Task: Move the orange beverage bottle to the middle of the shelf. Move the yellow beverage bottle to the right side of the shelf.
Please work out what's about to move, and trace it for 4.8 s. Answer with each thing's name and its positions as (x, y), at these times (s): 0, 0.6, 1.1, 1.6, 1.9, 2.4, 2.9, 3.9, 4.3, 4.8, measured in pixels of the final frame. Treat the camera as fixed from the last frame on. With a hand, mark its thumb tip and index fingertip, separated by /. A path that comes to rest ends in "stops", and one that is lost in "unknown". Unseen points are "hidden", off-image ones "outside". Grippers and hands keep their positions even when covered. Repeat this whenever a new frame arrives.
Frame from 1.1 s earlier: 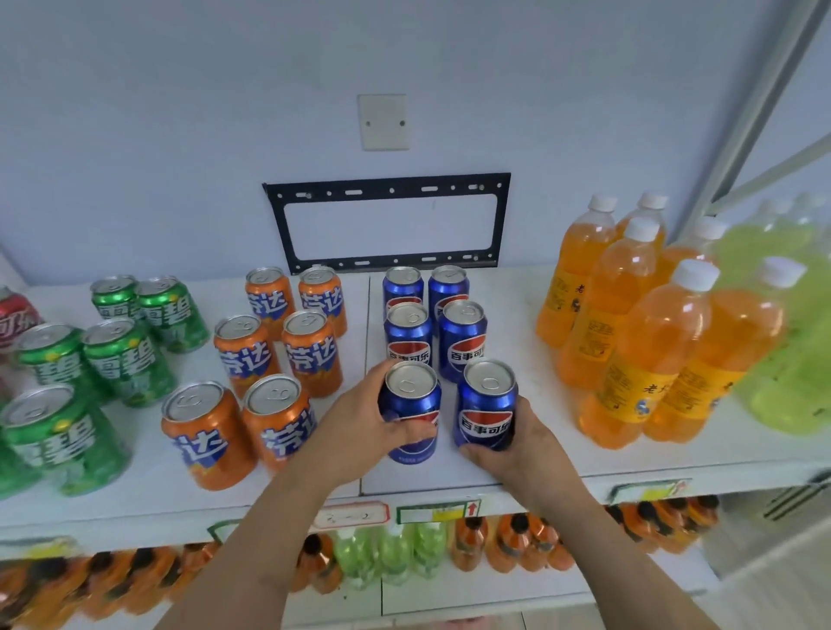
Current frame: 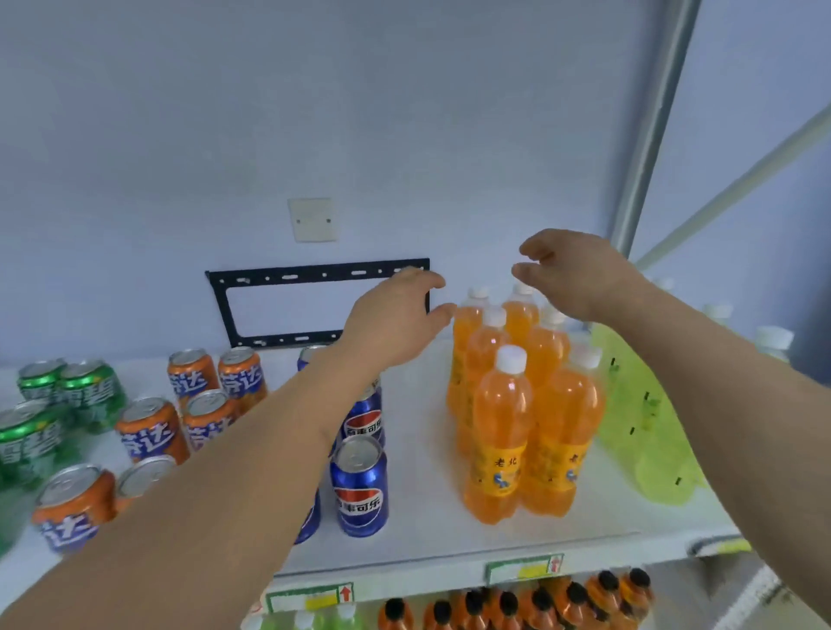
orange soda bottle: (499, 438) (499, 438) (499, 438) (499, 438) (499, 438) (499, 438) (504, 425) (496, 429) (598, 448) (598, 448)
orange soda bottle: (562, 433) (562, 433) (562, 433) (562, 433) (562, 433) (562, 433) (565, 421) (541, 415) (577, 427) (577, 427)
orange soda bottle: (466, 348) (478, 322) (478, 319) (467, 311) stops
orange soda bottle: (482, 370) (482, 370) (482, 370) (482, 370) (484, 356) (492, 342) stops
left hand: (453, 300)/(442, 273) (488, 295)/(482, 278) (489, 288)/(483, 273) (514, 281)/(497, 263) (508, 323)/(502, 311) (519, 305)/(500, 291) (526, 368)/(497, 337) (503, 529)/(473, 504) (599, 470)/(581, 470) (674, 265)/(641, 247)
right hand: (515, 263)/(522, 246) (512, 290)/(513, 279) (519, 290)/(515, 283) (534, 282)/(538, 282) (543, 310)/(541, 302) (574, 295)/(570, 295) (577, 372)/(586, 338) (547, 523)/(562, 488) (630, 467)/(628, 442) (725, 259)/(720, 254)

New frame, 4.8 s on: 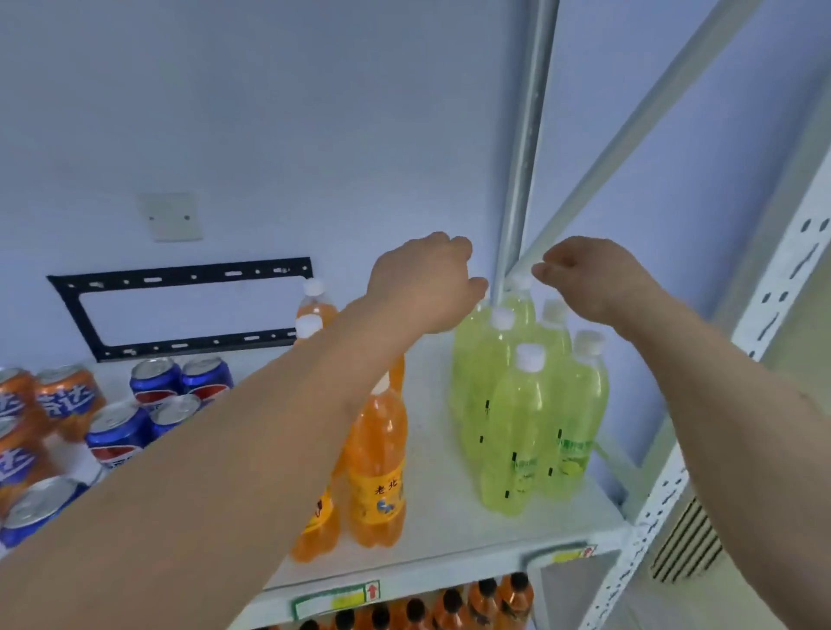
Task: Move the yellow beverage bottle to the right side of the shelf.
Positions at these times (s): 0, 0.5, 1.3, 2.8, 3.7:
yellow-green drink bottle: (515, 431) (515, 431) (515, 431) (533, 413) (512, 418)
yellow-green drink bottle: (469, 357) (470, 341) (471, 335) (484, 320) (484, 320)
yellow-green drink bottle: (517, 308) (515, 329) (518, 324) (528, 323) (528, 323)
left hand: (479, 270)/(459, 249) (495, 301)/(482, 289) (497, 289)/(473, 278) (572, 412)/(503, 373) (540, 447)/(491, 402)
right hand: (538, 262)/(545, 256) (509, 287)/(514, 269) (513, 279)/(526, 274) (550, 453)/(568, 422) (549, 475)/(575, 436)

